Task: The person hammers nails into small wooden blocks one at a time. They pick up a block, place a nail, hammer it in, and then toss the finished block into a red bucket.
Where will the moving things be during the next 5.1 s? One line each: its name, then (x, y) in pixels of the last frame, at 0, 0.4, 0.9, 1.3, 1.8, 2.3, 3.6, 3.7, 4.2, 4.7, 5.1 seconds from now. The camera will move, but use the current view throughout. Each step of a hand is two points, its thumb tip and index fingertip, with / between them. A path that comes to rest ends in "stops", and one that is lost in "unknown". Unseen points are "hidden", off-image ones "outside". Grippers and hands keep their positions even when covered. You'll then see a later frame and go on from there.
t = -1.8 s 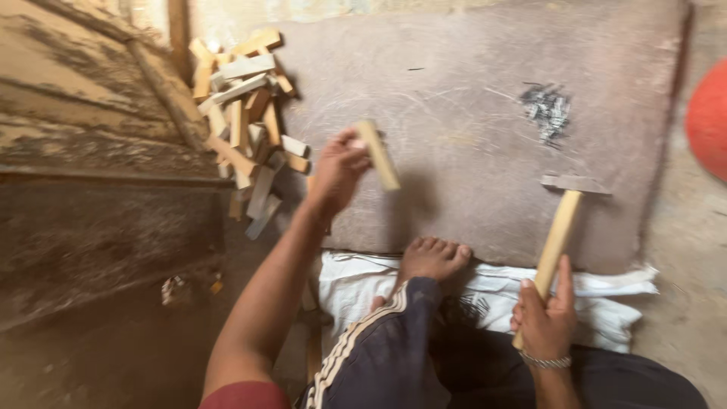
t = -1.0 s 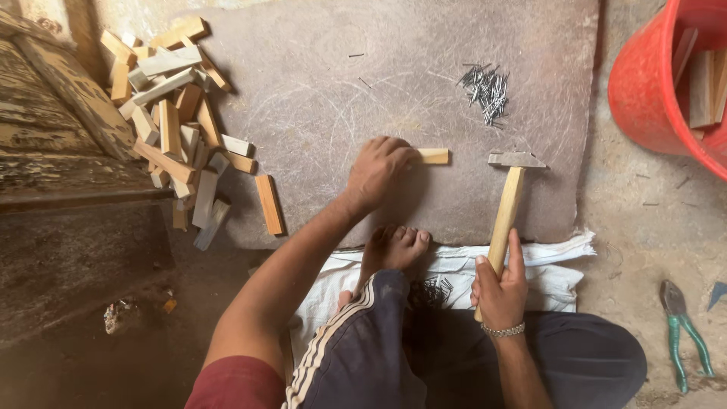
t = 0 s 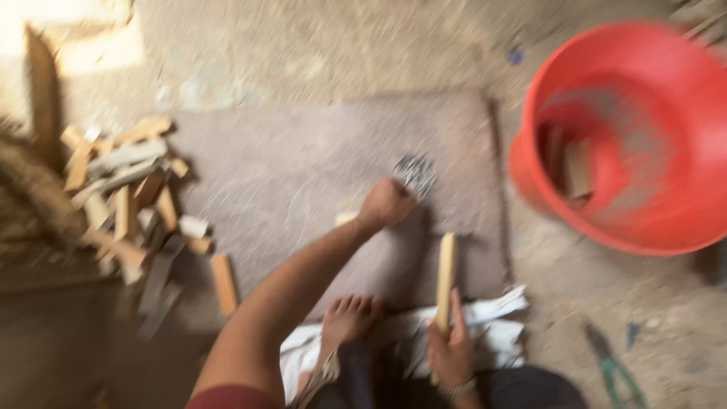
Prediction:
wooden-handled hammer: (445, 284) (418, 282) (433, 290) (434, 292) (432, 291) (419, 269) (433, 273) (436, 289) (448, 274) (446, 278) (446, 282)
pale yellow wooden block: (361, 217) (361, 217) (357, 220) (356, 219) (354, 219) (352, 220) (342, 208) (341, 207) (356, 220) stops
left hand: (418, 195)/(410, 197) (356, 228)/(346, 228) (366, 228)/(370, 226) (380, 211)/(384, 205) (379, 213)/(383, 207) (380, 215)/(385, 205) (374, 215)/(370, 193) (367, 201)/(360, 187) (359, 226)/(359, 210) (415, 201)/(406, 195) (400, 202)/(397, 205)
right hand: (428, 316)/(455, 288) (409, 325)/(427, 291) (419, 339)/(442, 303) (420, 335)/(445, 302) (419, 335)/(445, 301) (408, 316)/(430, 281) (425, 327)/(446, 296) (425, 327)/(447, 295) (430, 311)/(456, 282) (426, 318)/(454, 289) (428, 320)/(456, 292)

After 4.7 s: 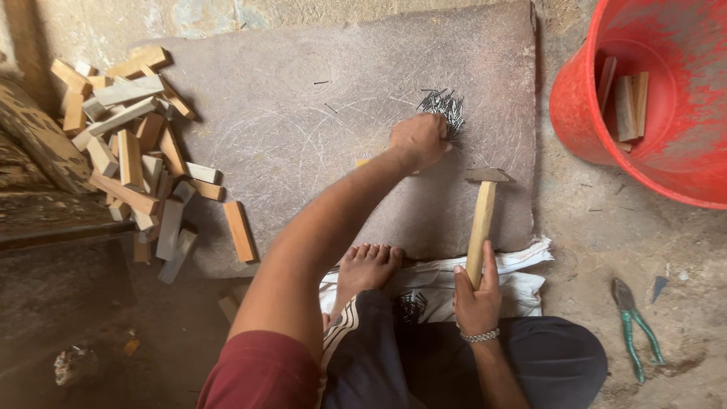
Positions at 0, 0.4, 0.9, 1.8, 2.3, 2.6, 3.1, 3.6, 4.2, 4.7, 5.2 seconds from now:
wooden-handled hammer: (480, 231) (481, 235) (439, 206) (466, 239) (465, 239) (458, 209) (482, 205) (464, 238) (464, 242) (463, 235) (475, 243)
pale yellow wooden block: (389, 166) (389, 166) (389, 166) (378, 165) (378, 165) (380, 165) (381, 169) (383, 171) (701, 87) (666, 92) (637, 96)
orange wooden block: (239, 231) (239, 231) (239, 231) (239, 231) (239, 231) (239, 231) (239, 231) (239, 231) (239, 231) (239, 231) (374, 180)
small steel nail: hidden (442, 141) (375, 164) hidden hidden hidden hidden hidden hidden hidden hidden
left hand: (451, 147)/(441, 140) (435, 148)/(432, 151) (382, 173)/(367, 170) (400, 155)/(405, 148) (404, 155)/(407, 151) (407, 163)/(399, 129) (400, 168)/(389, 128) (395, 173)/(392, 140) (617, 152)/(611, 98) (249, 241)/(230, 243) (364, 187)/(372, 185)
right hand: (456, 270)/(487, 242) (458, 272)/(490, 245) (429, 250)/(451, 217) (447, 284)/(475, 251) (446, 282)/(473, 251) (447, 265)/(472, 233) (455, 257)/(489, 228) (449, 281)/(475, 250) (446, 278)/(474, 247) (444, 278)/(472, 244) (457, 283)/(484, 253)

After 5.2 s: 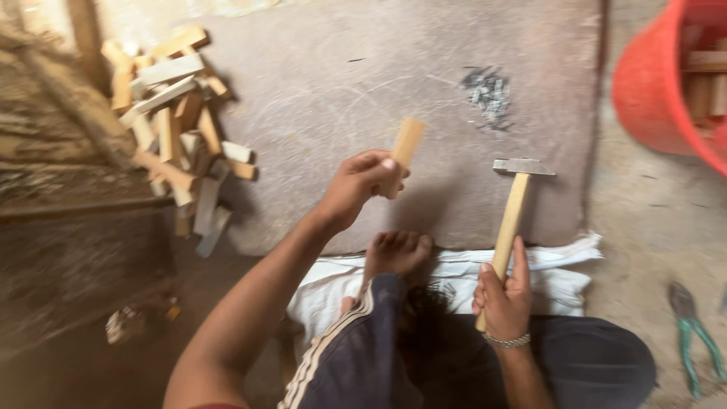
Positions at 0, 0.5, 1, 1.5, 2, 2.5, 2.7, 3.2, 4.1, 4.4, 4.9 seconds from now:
wooden-handled hammer: (508, 226) (522, 225) (521, 223) (483, 215) (486, 213) (484, 214) (486, 201) (522, 198) (524, 223) (529, 222) (524, 219)
orange wooden block: (401, 157) (433, 153) (433, 153) (415, 153) (411, 149) (411, 150) (412, 153) (413, 154) (387, 173) (398, 163) (415, 145)
left hand: (389, 164)/(399, 162) (451, 135)/(444, 133) (476, 119)/(467, 122) (438, 150)/(439, 147) (437, 141)/(443, 136) (442, 146)/(445, 140) (442, 154)/(440, 117) (435, 153)/(423, 106) (377, 151)/(358, 145) (389, 168)/(397, 151) (470, 126)/(454, 128)
right hand: (485, 267)/(517, 238) (494, 262)/(530, 237) (491, 262)/(528, 236) (464, 257)/(492, 226) (465, 258)/(496, 228) (463, 257)/(494, 226) (470, 256)/(499, 224) (489, 254)/(513, 239) (495, 263)/(531, 237) (498, 263)/(533, 239) (492, 260)/(528, 233)

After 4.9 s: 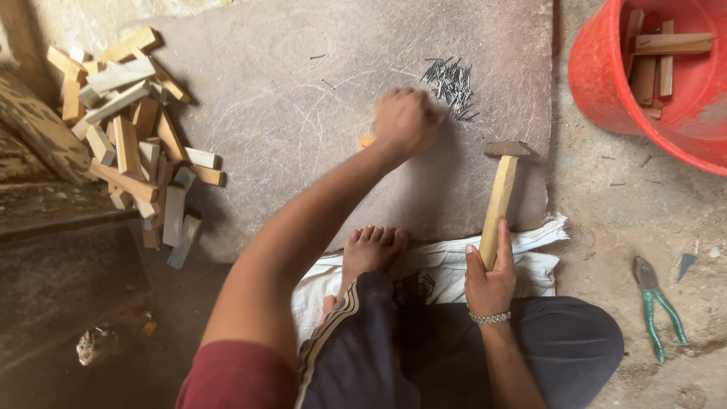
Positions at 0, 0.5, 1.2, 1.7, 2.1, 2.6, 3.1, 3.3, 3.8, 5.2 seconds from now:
wooden-handled hammer: (496, 208) (493, 207) (470, 210) (476, 213) (476, 214) (464, 189) (476, 163) (464, 177) (474, 219) (475, 220)
tan wooden block: (207, 175) (207, 175) (207, 175) (207, 175) (207, 175) (207, 175) (207, 175) (207, 175) (207, 175) (344, 147)
left hand: (441, 118)/(425, 121) (437, 127)/(431, 124) (404, 136)/(402, 135) (411, 123)/(412, 113) (411, 123)/(411, 118) (409, 131)/(407, 111) (407, 131)/(393, 92) (400, 131)/(391, 94) (388, 139)/(385, 124) (328, 154)/(319, 131)
right hand: (468, 249)/(501, 221) (467, 246)/(500, 221) (451, 255)/(479, 221) (455, 262)/(485, 228) (454, 261)/(484, 229) (450, 245)/(474, 212) (457, 225)/(485, 192) (443, 226)/(472, 195) (456, 268)/(485, 235) (455, 262)/(484, 229)

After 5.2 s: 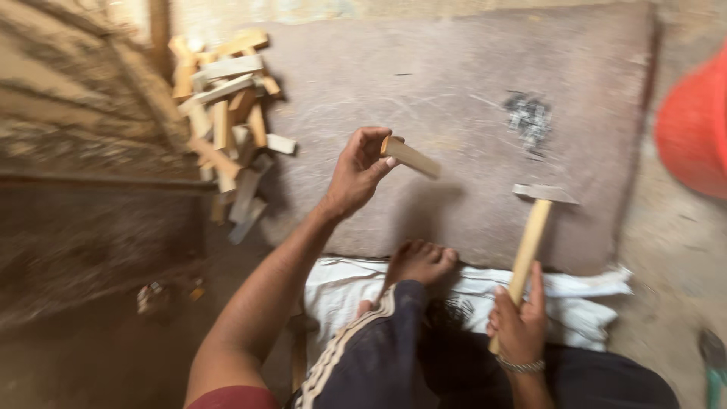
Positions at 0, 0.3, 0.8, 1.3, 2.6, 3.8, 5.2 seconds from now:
wooden-handled hammer: (527, 252) (530, 247) (527, 245) (548, 249) (506, 232) (505, 252) (537, 260)
tan wooden block: (410, 157) (437, 162) (431, 148) (440, 155) (440, 155) (419, 166) (417, 163)
left hand: (392, 161)/(388, 138) (412, 172)/(407, 159) (428, 162)/(421, 138) (503, 150)/(497, 143) (441, 157)/(438, 147) (450, 159)/(452, 155) (443, 150)/(439, 136)
right hand: (498, 291)/(535, 264) (499, 286)/(537, 259) (500, 284)/(536, 258) (515, 283)/(556, 261) (483, 273)/(513, 242) (481, 296)/(515, 265) (508, 303)/(545, 279)

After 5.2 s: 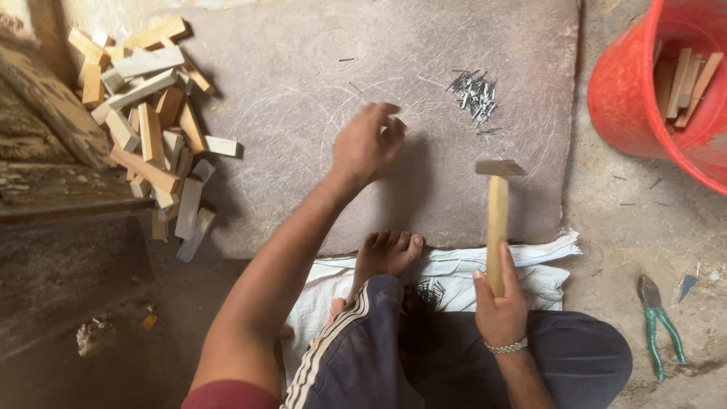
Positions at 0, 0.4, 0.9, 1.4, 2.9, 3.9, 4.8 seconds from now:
wooden-handled hammer: (496, 227) (520, 218) (511, 225) (518, 212) (523, 201) (470, 195) (481, 216)
tan wooden block: (373, 145) (392, 148) (414, 147) (414, 147) (414, 147) (393, 138) (393, 130)
left hand: (397, 129)/(390, 116) (387, 157)/(368, 134) (465, 139)/(459, 132) (488, 120)/(481, 116) (482, 149)/(484, 150) (421, 126)/(425, 116) (422, 119)/(423, 112)
right hand: (475, 272)/(505, 243) (489, 260)/(524, 232) (481, 264)/(516, 239) (490, 246)/(522, 222) (507, 200)/(540, 176) (454, 239)/(479, 205) (460, 259)/(489, 227)

